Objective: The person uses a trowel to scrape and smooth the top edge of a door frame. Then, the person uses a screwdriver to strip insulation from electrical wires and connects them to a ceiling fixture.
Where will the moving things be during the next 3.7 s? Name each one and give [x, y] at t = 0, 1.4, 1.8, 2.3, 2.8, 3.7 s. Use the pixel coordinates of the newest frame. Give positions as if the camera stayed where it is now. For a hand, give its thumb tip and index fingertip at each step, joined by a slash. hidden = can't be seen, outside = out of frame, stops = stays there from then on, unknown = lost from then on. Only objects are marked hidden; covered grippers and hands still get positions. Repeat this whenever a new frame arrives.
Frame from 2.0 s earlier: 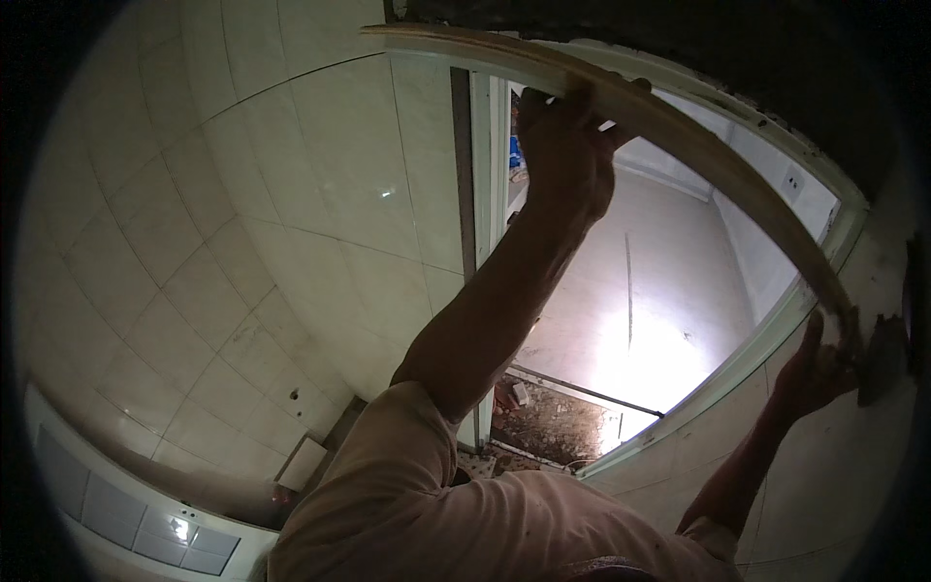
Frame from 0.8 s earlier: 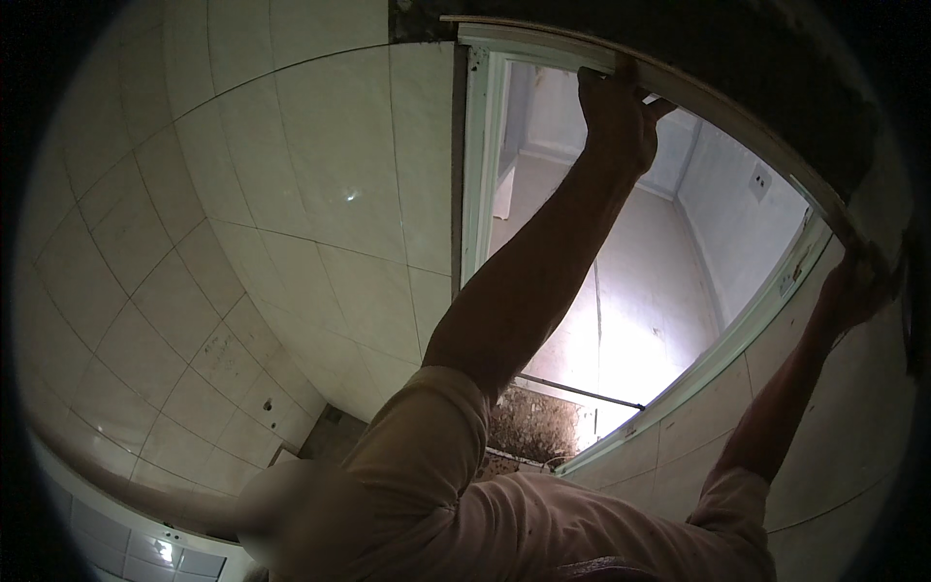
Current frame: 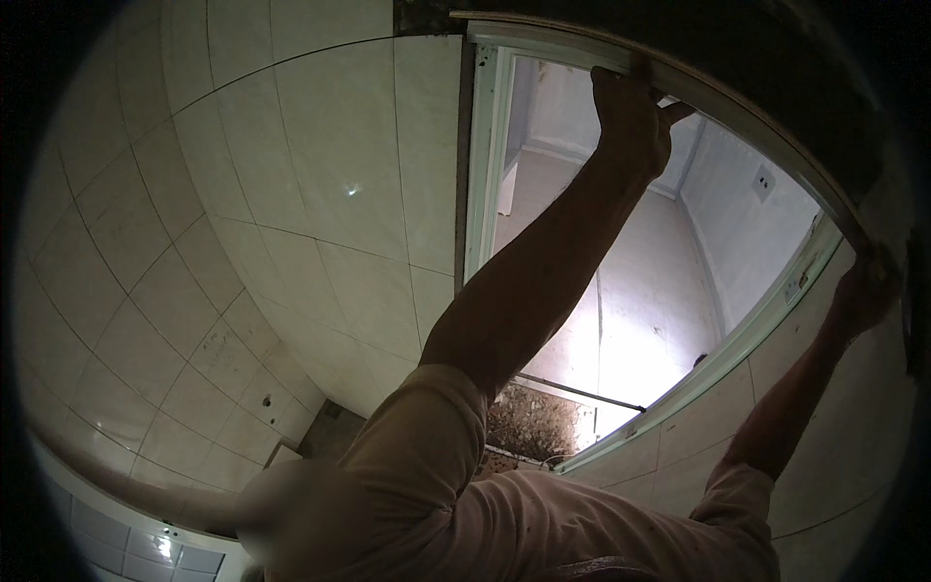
long wooden strip: [706, 90] [759, 139] [707, 103] [699, 119] [736, 130] [697, 69]
pointed trowel with wooden handle: [899, 291] [899, 324] [905, 341] [878, 316] [877, 307] [896, 284]
left hand: [652, 59]/[633, 39] [612, 66]/[607, 48] [605, 67]/[620, 55] [596, 96]/[598, 68] [592, 77]/[593, 61] [633, 43]/[619, 36]
right hand: [866, 238]/[877, 243] [856, 289]/[873, 289] [853, 287]/[864, 285] [824, 252]/[848, 254] [829, 247]/[854, 244] [834, 263]/[845, 235]

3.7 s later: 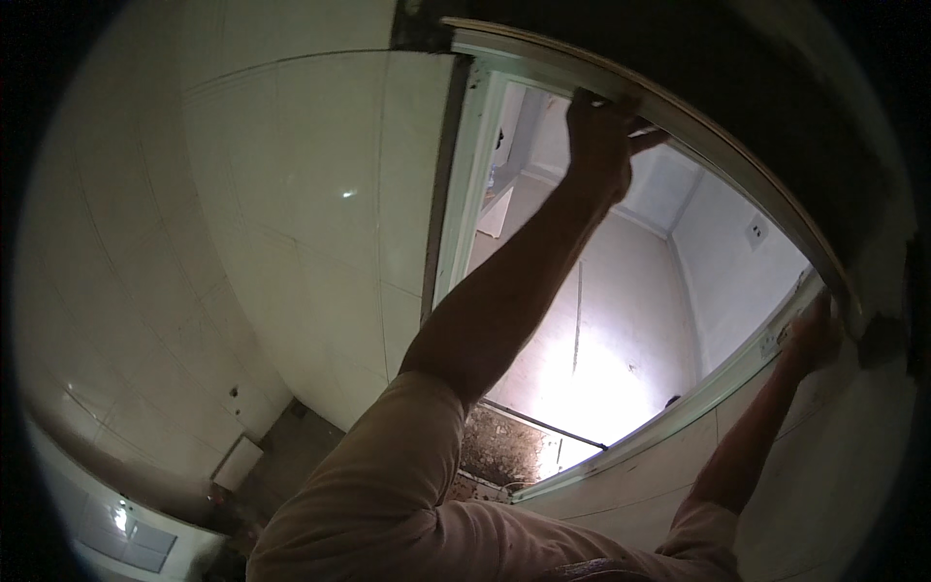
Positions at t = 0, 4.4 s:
left hand: [636, 88]/[624, 78] [429, 49]/[434, 43]
right hand: [812, 320]/[826, 293] [808, 272]/[817, 269]

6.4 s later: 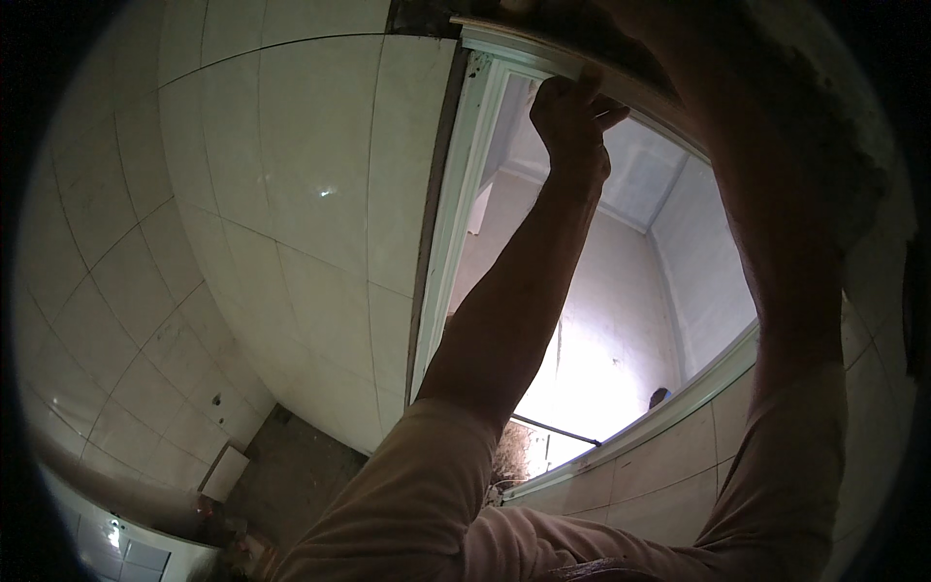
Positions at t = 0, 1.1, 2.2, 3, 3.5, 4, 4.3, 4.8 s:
long wooden strip: [640, 95] [643, 104] [704, 154] [724, 161] [689, 123] [695, 135] [712, 142] [692, 133]
pointed trowel with wooden handle: [516, 6] [503, 2] [838, 356] [844, 325] [853, 321] [855, 308] [858, 315] [758, 85]
left hand: [595, 67]/[590, 81] [588, 79]/[583, 82] [590, 98]/[580, 84] [567, 98]/[584, 88] [631, 109]/[621, 103] [687, 137]/[658, 113] [690, 129]/[666, 110] [699, 145]/[658, 122]
right hand: outside outside [797, 310]/[809, 313] [800, 264]/[810, 266] [797, 269]/[808, 259] [809, 259]/[810, 260] [825, 308]/[817, 314] [822, 122]/[808, 104]

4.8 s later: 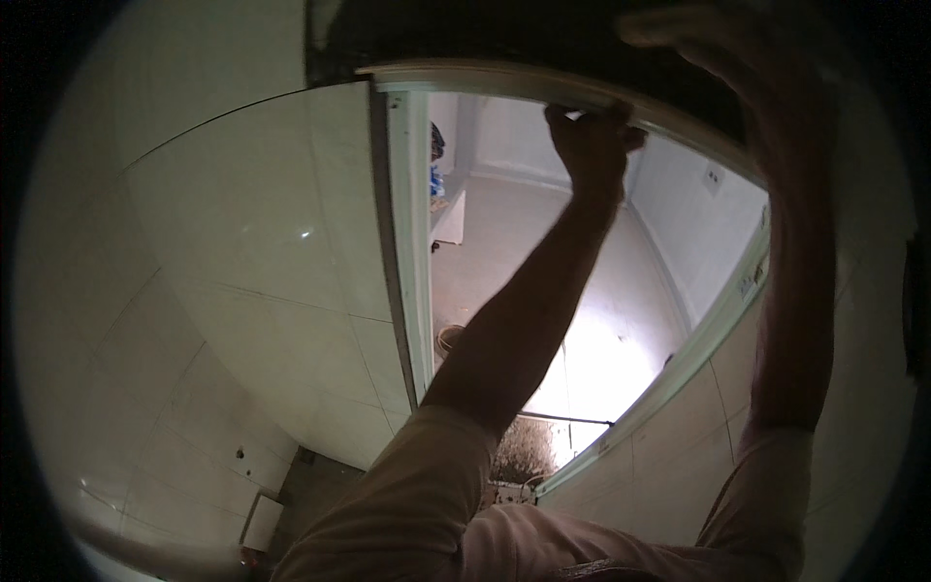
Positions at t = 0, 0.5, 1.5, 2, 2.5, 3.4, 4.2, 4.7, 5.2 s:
long wooden strip: [618, 97] [576, 86] [583, 89] [570, 91] [575, 90] [623, 103] [620, 104] [610, 94] [640, 94]
pointed trowel with wooden handle: [662, 26] [435, 12] outside [431, 17] [441, 18] hidden hidden hidden hidden
left hand: [627, 107]/[582, 96] [632, 109]/[596, 101] [629, 112]/[586, 94] [631, 106]/[588, 97] [637, 105]/[595, 97] [611, 107]/[590, 95] [589, 100]/[592, 88] [620, 103]/[596, 82] [608, 93]/[600, 84]
right hand: [741, 41]/[723, 28] outside outside outside outside unknown

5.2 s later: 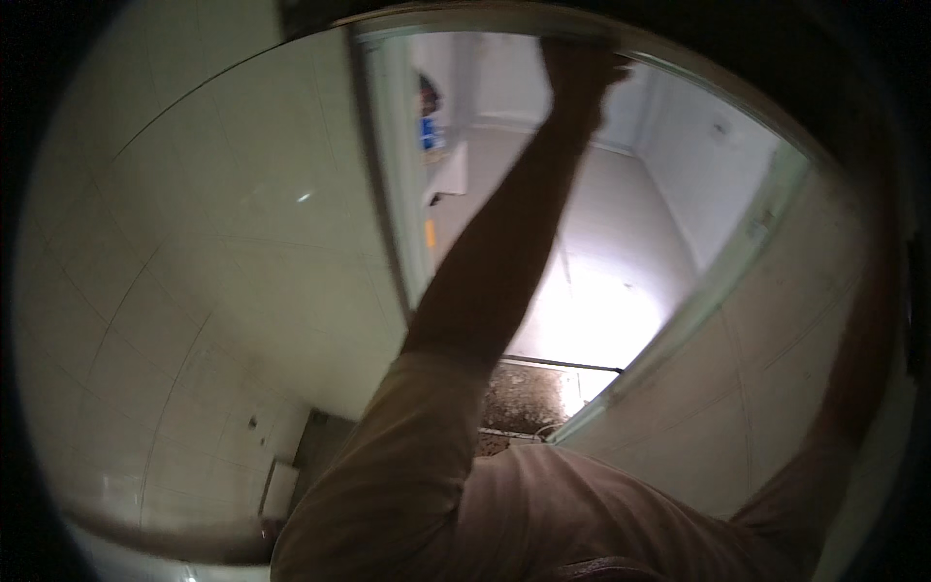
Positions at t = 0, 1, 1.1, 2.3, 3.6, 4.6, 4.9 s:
long wooden strip: [611, 29] [606, 41] [600, 39] [611, 41] [585, 34] [581, 33] [599, 39]
pointed trowel with wooden handle: hidden hidden hidden [821, 167] [759, 54] [746, 50] [776, 67]
left hand: [576, 29]/[569, 23] [580, 34]/[563, 29] [581, 34]/[562, 28] [584, 35]/[572, 35] [575, 21]/[586, 28] [587, 40]/[578, 43] [574, 36]/[566, 38]

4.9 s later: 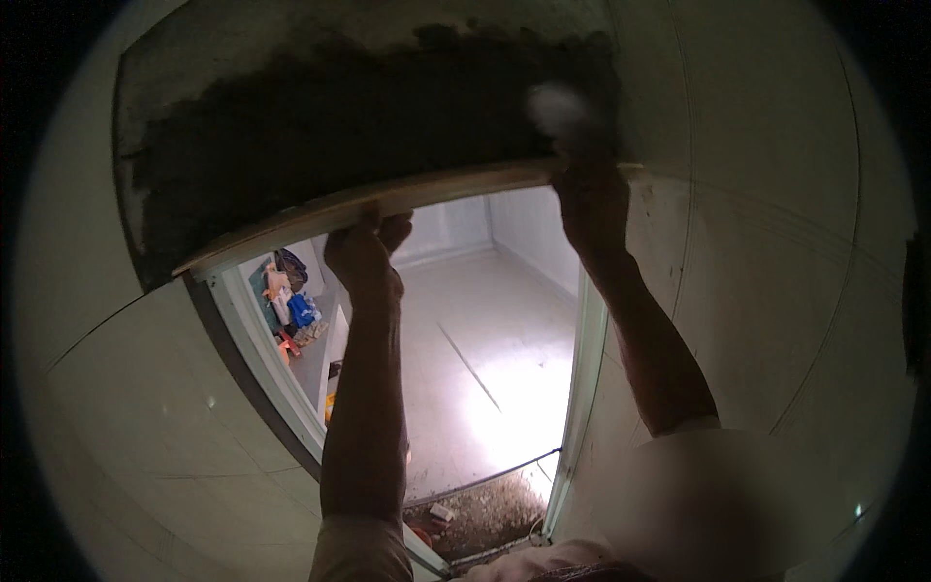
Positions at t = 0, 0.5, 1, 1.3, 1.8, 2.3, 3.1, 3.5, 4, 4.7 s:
long wooden strip: [393, 195] [417, 195] [412, 195] [417, 201] [410, 198] [416, 198] [423, 197] [429, 200] [410, 202] [410, 202]
pointed trowel with wooden handle: [564, 119] [621, 333] [672, 319] [652, 332] [660, 332] [662, 342] [666, 338] [667, 339] [663, 346] hidden
left hand: [372, 200]/[371, 200] [369, 202]/[371, 205] [369, 203]/[369, 199] [377, 210]/[376, 205] [373, 207]/[370, 203] [369, 208]/[371, 202] [384, 204]/[392, 196] [392, 207]/[386, 196] [409, 211]/[401, 197] [602, 384]/[596, 382]
right hand: [561, 169]/[569, 157] [599, 379]/[604, 383] [632, 371]/[635, 360] [628, 384]/[632, 374] [634, 384]/[639, 374] [639, 396]/[642, 386] [640, 392]/[645, 382] [641, 393]/[645, 383] [635, 398]/[641, 388] [597, 452]/[599, 440]

